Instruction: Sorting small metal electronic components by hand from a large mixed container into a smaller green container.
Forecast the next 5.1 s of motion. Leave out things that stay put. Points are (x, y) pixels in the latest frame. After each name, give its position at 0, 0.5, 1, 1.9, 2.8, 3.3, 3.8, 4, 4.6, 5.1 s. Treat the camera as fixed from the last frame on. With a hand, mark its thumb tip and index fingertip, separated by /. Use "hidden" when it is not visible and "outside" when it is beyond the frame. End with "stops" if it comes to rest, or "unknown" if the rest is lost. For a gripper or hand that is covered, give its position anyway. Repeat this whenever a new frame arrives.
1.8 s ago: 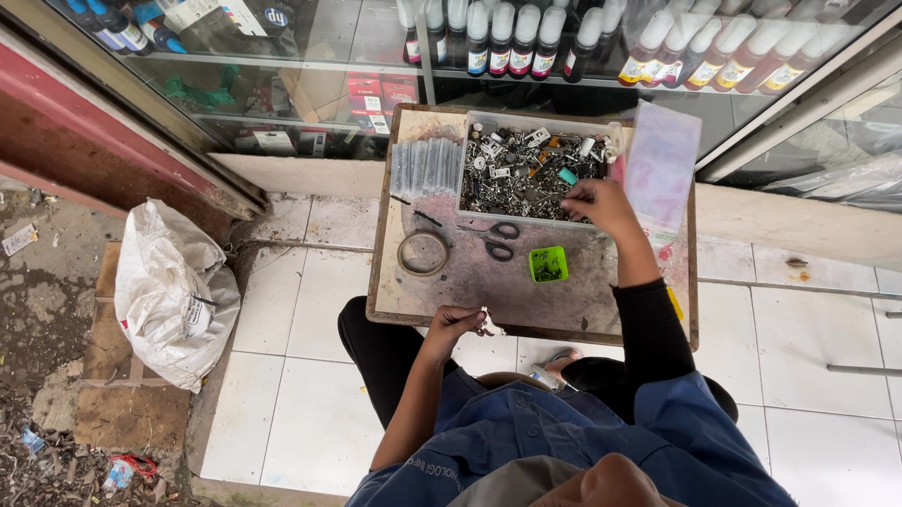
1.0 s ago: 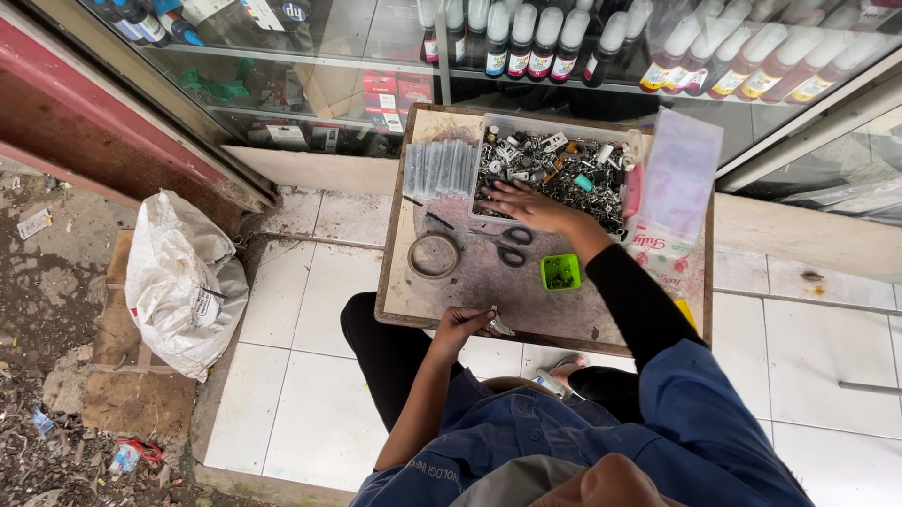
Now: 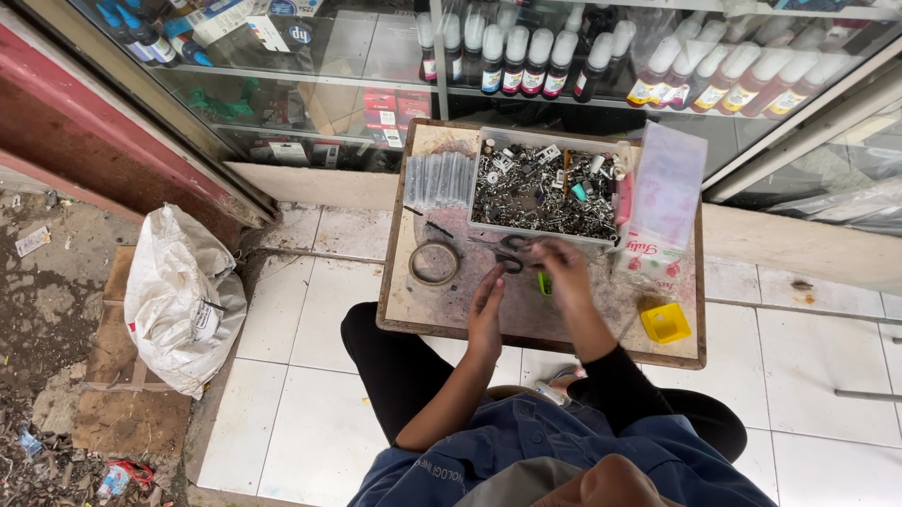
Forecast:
small shiny metal piece with clinging screws: (519, 240) (548, 186) hidden hidden hidden (497, 210) (515, 199) (507, 201) (486, 207) (486, 244)
left hand: (502, 279)/(500, 266) (462, 305)/(465, 301) (469, 312)/(472, 306) (464, 309)/(470, 305) (461, 310)/(466, 307) (460, 311)/(466, 308) (465, 312)/(470, 308) (459, 311)/(465, 308) (459, 310)/(465, 309) (474, 296)/(466, 281)
right hand: (534, 246)/(538, 245) (537, 193)/(539, 181) (505, 174)/(489, 173) (511, 182)/(497, 182) (533, 192)/(534, 180) (485, 220)/(488, 218) (507, 202)/(505, 200) (497, 210)/(493, 190) (489, 205)/(489, 200) (494, 247)/(488, 237)

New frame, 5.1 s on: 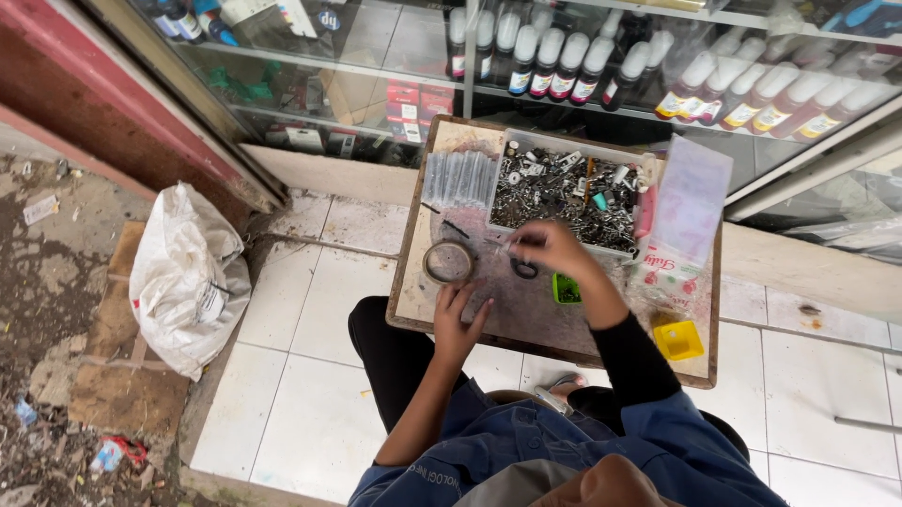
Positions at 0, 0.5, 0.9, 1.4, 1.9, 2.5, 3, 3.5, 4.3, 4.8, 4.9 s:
small shiny metal piece with clinging screws: (505, 246) (557, 267) (600, 259) (501, 226) (524, 209) (554, 269) (577, 295) (576, 296) (598, 289) (582, 294) (582, 295)
left hand: (489, 298)/(483, 282) (545, 274)/(543, 273) (572, 208)/(570, 182) (465, 303)/(455, 282) (467, 320)/(463, 303) (547, 295)/(543, 268) (571, 308)/(568, 296) (572, 311)/(570, 305) (573, 298)/(580, 274) (573, 302)/(572, 294) (572, 304)/(572, 296)
right hand: (512, 249)/(507, 239) (556, 268)/(560, 259) (601, 249)/(607, 242) (502, 224)/(500, 220) (529, 206)/(530, 200) (561, 263)/(559, 256) (587, 288)/(587, 283) (583, 290)/(585, 284) (607, 285)/(606, 281) (591, 289)/(592, 283) (591, 289)/(593, 284)

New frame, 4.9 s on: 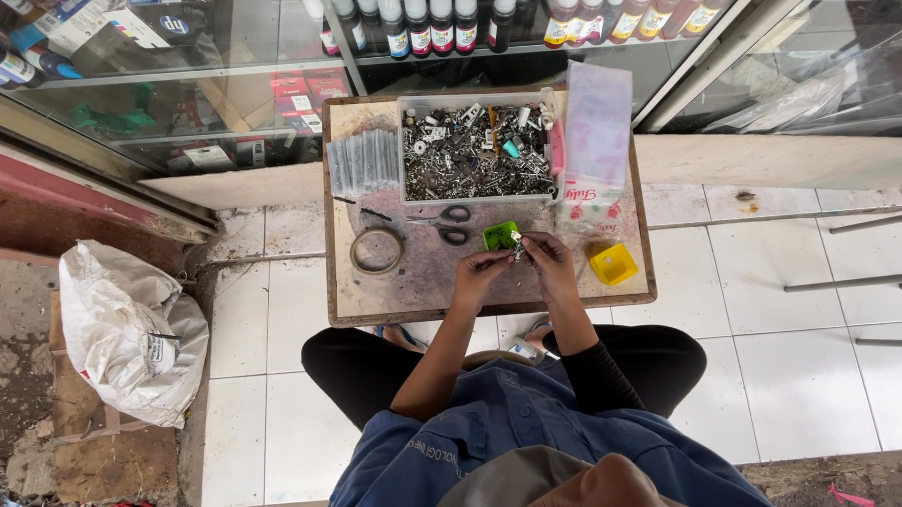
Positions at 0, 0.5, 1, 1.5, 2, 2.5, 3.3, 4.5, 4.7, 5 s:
small shiny metal piece with clinging screws: (517, 246) (513, 246) (542, 231) (515, 241) (505, 247) (536, 234) (509, 239) stops
left hand: (510, 257)/(509, 249) (508, 259)/(507, 251) (508, 247)/(503, 235) (512, 246)/(510, 241) (502, 247)/(499, 243) (497, 242)/(496, 225) (510, 245)/(508, 241) (513, 245)/(516, 231) (514, 246)/(514, 237) (513, 247)/(513, 240)
right hand: (523, 239)/(524, 233) (518, 239)/(518, 234) (550, 225)/(551, 224) (521, 235)/(523, 231) (511, 241)/(514, 237) (542, 229)/(543, 226) (516, 233)/(519, 230) stops

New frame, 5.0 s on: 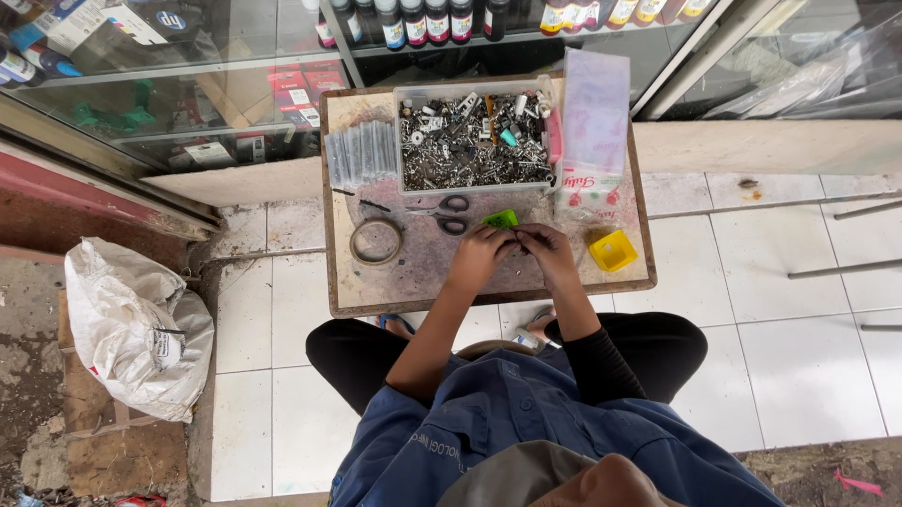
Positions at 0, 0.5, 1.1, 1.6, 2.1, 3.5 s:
small shiny metal piece with clinging screws: (511, 238) (511, 236) (512, 234) (554, 205) hidden hidden
left hand: (512, 243)/(511, 237) (509, 252)/(510, 240) (509, 227)/(510, 220) (504, 237)/(509, 231) (521, 285)/(523, 280) (361, 314)/(336, 300)
right hand: (517, 232)/(516, 226) (516, 237)/(514, 229) (512, 215)/(508, 209) (563, 201)/(559, 193) (567, 242)/(564, 235) (485, 184)/(477, 185)

